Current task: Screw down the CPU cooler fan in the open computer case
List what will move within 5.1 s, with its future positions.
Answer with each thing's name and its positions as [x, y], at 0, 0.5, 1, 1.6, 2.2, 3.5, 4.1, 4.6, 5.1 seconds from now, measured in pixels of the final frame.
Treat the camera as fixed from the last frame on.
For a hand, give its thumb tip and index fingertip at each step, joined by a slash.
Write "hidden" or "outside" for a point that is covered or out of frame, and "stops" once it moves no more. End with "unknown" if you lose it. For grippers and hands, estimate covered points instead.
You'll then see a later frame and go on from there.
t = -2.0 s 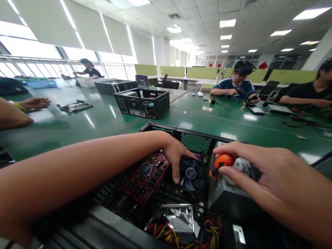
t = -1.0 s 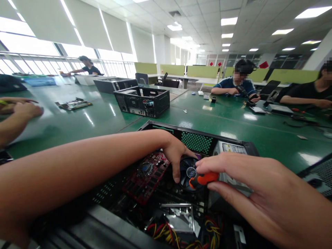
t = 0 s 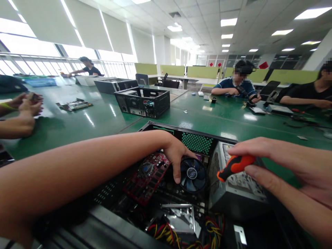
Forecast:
orange and black screwdriver: [232, 167] [231, 165] [232, 165] [236, 173] [228, 166] [236, 177] [224, 164] [209, 185] [209, 179]
left hand: [174, 184]/[199, 164] [180, 189]/[202, 165] [179, 188]/[203, 166] [178, 187]/[202, 168] [177, 187]/[201, 168] [180, 188]/[203, 167] [180, 189]/[202, 167] [176, 185]/[200, 164] [180, 187]/[201, 166]
right hand: [253, 167]/[232, 160] [239, 160]/[220, 154] [242, 163]/[220, 154] [234, 174]/[234, 174] [237, 163]/[212, 157] [228, 177]/[217, 176] [229, 166]/[212, 157] [220, 185]/[198, 174] [222, 180]/[203, 178]

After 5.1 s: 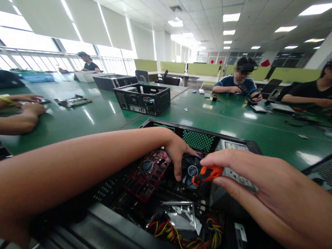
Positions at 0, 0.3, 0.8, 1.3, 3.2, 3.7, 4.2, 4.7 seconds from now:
orange and black screwdriver: [206, 175] [206, 175] [210, 189] [209, 175] [221, 151] [217, 152] [219, 151] [222, 154]
left hand: [177, 184]/[199, 163] [177, 184]/[199, 163] [175, 183]/[200, 163] [178, 183]/[202, 165] [173, 172]/[194, 172] [174, 172]/[195, 171] [174, 173]/[193, 172] [173, 172]/[193, 172]
right hand: [219, 176]/[200, 174] [221, 176]/[202, 171] [214, 195]/[206, 195] [221, 177]/[197, 166] [228, 153]/[219, 143] [225, 152]/[214, 146] [225, 152]/[216, 146] [235, 163]/[225, 149]

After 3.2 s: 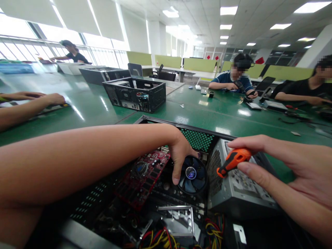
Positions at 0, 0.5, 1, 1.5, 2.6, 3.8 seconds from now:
orange and black screwdriver: [232, 161] [227, 162] [229, 162] [231, 162] [222, 185] [200, 211]
right hand: [241, 163]/[228, 150] [238, 162]/[223, 154] [238, 163]/[226, 154] [249, 175]/[234, 156] [231, 193]/[214, 173] [211, 229]/[198, 224]

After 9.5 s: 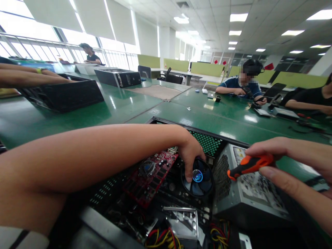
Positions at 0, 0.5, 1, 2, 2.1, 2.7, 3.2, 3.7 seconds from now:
orange and black screwdriver: hidden [239, 167] [239, 168] [237, 170] [238, 170] [237, 172] [230, 192] [222, 186]

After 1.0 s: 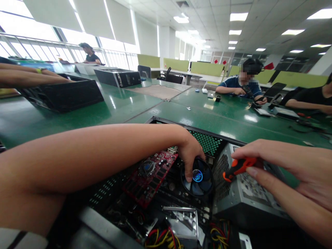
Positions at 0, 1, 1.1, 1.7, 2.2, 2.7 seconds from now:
orange and black screwdriver: [239, 167] [237, 170] [238, 170] [237, 172] [229, 192] [222, 187]
right hand: [247, 178]/[234, 168] [244, 191]/[235, 175] [241, 187]/[233, 171] [254, 182]/[230, 165] [250, 210]/[234, 190] [239, 196]/[222, 186]

